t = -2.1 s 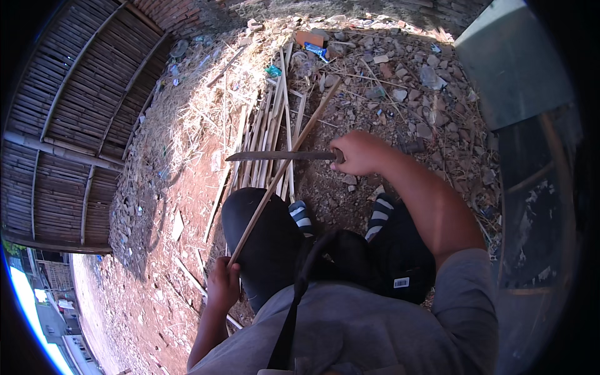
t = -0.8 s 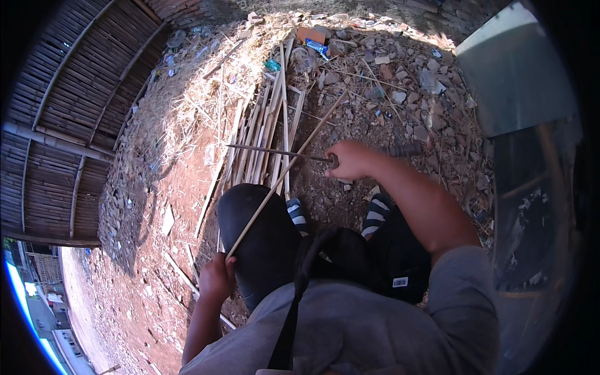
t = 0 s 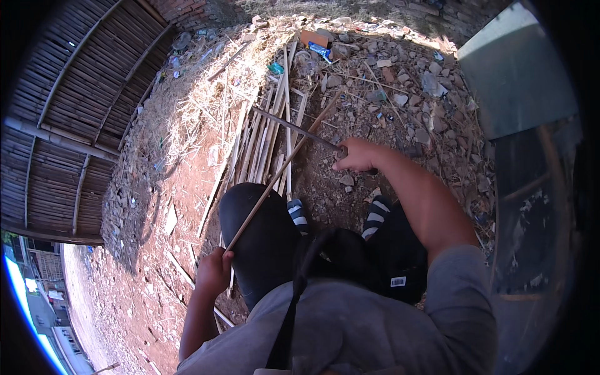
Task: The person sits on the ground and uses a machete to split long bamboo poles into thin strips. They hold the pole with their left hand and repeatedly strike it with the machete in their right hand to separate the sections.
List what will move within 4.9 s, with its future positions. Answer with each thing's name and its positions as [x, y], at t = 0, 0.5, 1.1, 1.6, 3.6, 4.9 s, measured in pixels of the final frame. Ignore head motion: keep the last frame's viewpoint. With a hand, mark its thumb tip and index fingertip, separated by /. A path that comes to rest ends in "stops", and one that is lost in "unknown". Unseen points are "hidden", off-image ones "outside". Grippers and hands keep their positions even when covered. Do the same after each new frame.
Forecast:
machete: [300, 130] [302, 133] [291, 143] [290, 149] [302, 128] [326, 102]
long bamboo strip: [280, 171] [287, 184] [283, 172] [283, 170] [288, 174] [288, 171]
right hand: [334, 171]/[336, 156] [342, 163]/[345, 148] [334, 174]/[335, 158] [332, 171]/[334, 158] [341, 162]/[343, 147] [356, 142]/[357, 134]

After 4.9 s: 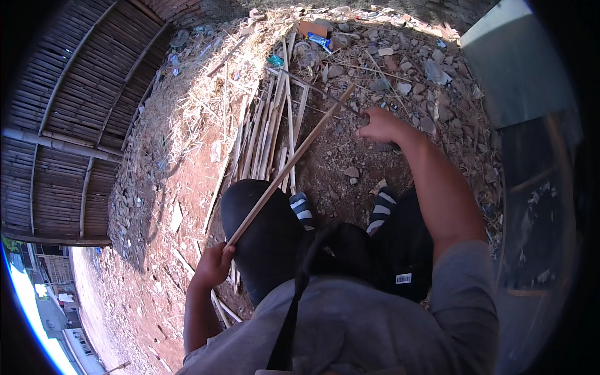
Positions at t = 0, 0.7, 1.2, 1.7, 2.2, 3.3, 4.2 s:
machete: [324, 94] [289, 146] [287, 152] [288, 137] [301, 123] [286, 138] [300, 117]
right hand: [357, 134]/[358, 125] [345, 157]/[342, 139] [344, 157]/[343, 142] [338, 163]/[339, 147] [345, 152]/[345, 137] [337, 153]/[343, 139] [338, 150]/[341, 133]

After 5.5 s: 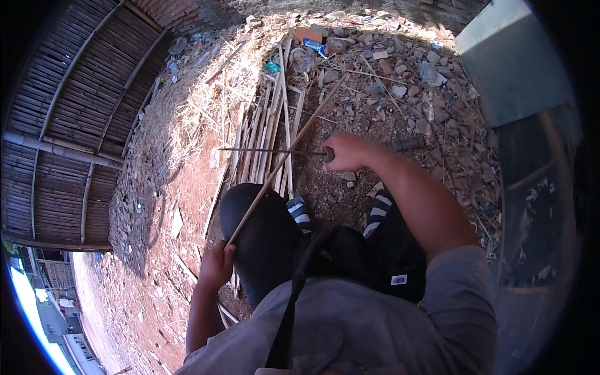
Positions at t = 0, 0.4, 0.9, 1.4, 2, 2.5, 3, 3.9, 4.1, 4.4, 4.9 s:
machete: [277, 151] [274, 170] [275, 178] [287, 138] [324, 92] [320, 94] [337, 92] [296, 118] [322, 95] [283, 145] [296, 120]
right hand: [328, 167]/[327, 155] [327, 169]/[328, 156] [329, 174]/[329, 163] [342, 152]/[344, 142] [353, 135]/[355, 121] [353, 133]/[359, 121] [354, 128]/[359, 117] [345, 143]/[347, 130] [350, 129]/[354, 119] [337, 151]/[338, 137] [344, 145]/[344, 134]

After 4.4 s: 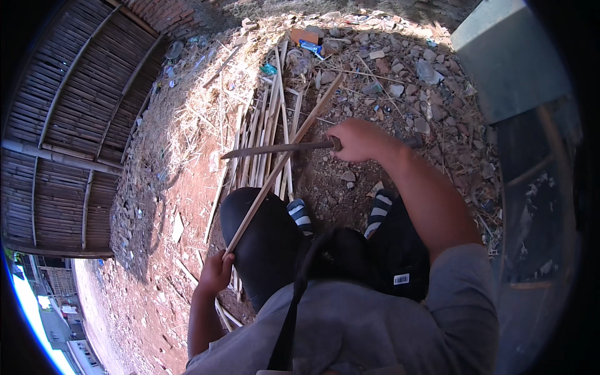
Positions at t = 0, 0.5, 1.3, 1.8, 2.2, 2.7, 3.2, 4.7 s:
machete: [281, 148] [293, 123] [273, 168] [279, 156] [293, 123] [289, 127] [291, 123] [283, 150]
right hand: [336, 153]/[336, 138] [342, 146]/[342, 135] [331, 167]/[329, 152] [338, 159]/[337, 149] [342, 151]/[342, 142] [342, 151]/[340, 141] [335, 153]/[337, 139] [329, 163]/[334, 152]

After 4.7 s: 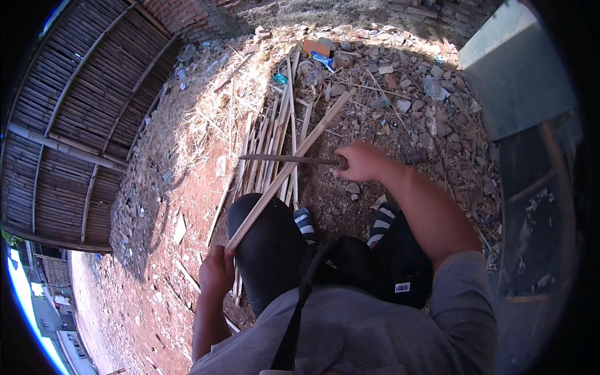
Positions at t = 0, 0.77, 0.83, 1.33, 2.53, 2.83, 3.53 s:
machete: [292, 159] [296, 146] [313, 122] [313, 111] [294, 148] [310, 120] [317, 113]
right hand: [336, 174]/[341, 163] [340, 166]/[347, 155] [343, 158]/[350, 148] [344, 148]/[349, 138] [341, 170]/[345, 158] [345, 155]/[347, 145] [347, 154]/[352, 144]

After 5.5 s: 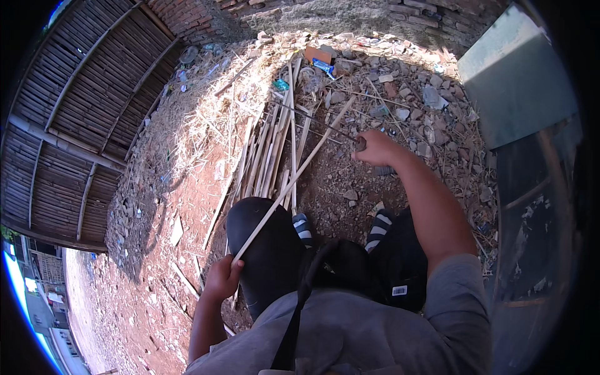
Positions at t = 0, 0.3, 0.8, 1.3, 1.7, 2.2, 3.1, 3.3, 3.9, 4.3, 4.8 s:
machete: [318, 122] [280, 196] [281, 201] [278, 194] [310, 132] [318, 132] [304, 138] [314, 132] [308, 135] [321, 118] [317, 130]
right hand: [351, 161]/[354, 151] [333, 189]/[336, 180] [331, 194]/[331, 182] [329, 193]/[330, 185] [347, 167]/[346, 155] [355, 162]/[358, 153] [345, 171]/[348, 158] [350, 166]/[351, 154] [347, 168]/[352, 161] [352, 156]/[356, 148] [348, 165]/[351, 155]

